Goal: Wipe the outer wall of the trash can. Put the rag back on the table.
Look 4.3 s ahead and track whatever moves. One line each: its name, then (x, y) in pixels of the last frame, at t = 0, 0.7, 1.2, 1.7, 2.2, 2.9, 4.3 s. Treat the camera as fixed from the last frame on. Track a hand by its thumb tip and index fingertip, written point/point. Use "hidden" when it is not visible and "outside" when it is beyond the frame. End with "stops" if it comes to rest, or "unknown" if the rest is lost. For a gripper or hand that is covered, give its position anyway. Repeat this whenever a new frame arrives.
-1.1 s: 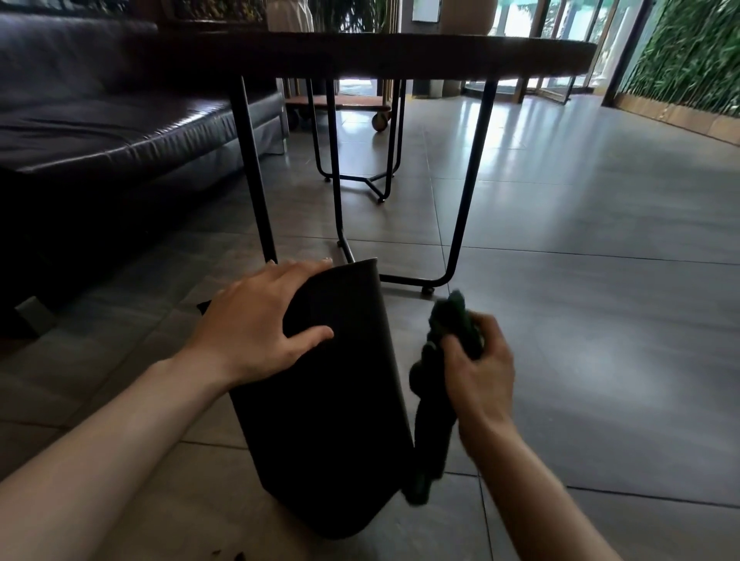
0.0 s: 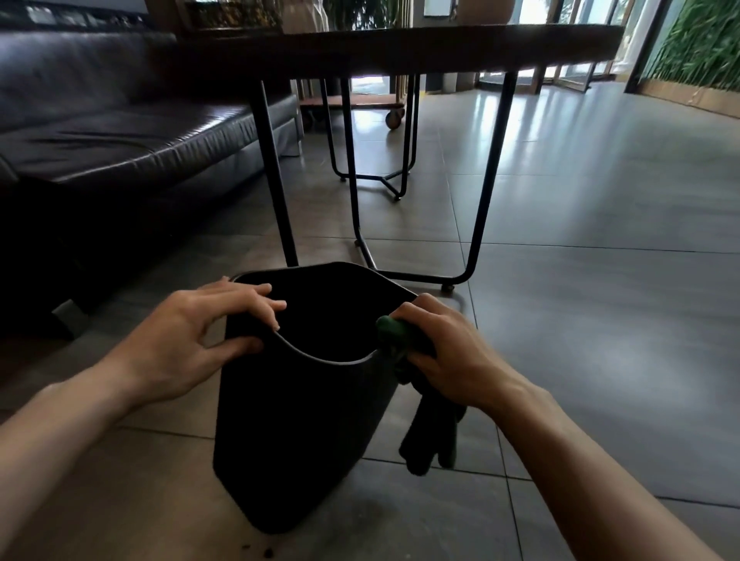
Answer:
black plastic trash can: (310, 393) (349, 382) (350, 381) (357, 379) (370, 354) stops
dark green rag: (423, 391) (430, 420) (488, 378) (492, 400) (500, 362) hidden outside
left hand: (263, 353)/(276, 330) (252, 362)/(255, 350) (279, 332)/(249, 309) (282, 326)/(253, 292) (292, 300)/(252, 272) unknown
right hand: (400, 350)/(385, 324) (391, 371)/(374, 343) (467, 342)/(447, 321) (463, 344)/(463, 340) (482, 316)/(495, 285) unknown

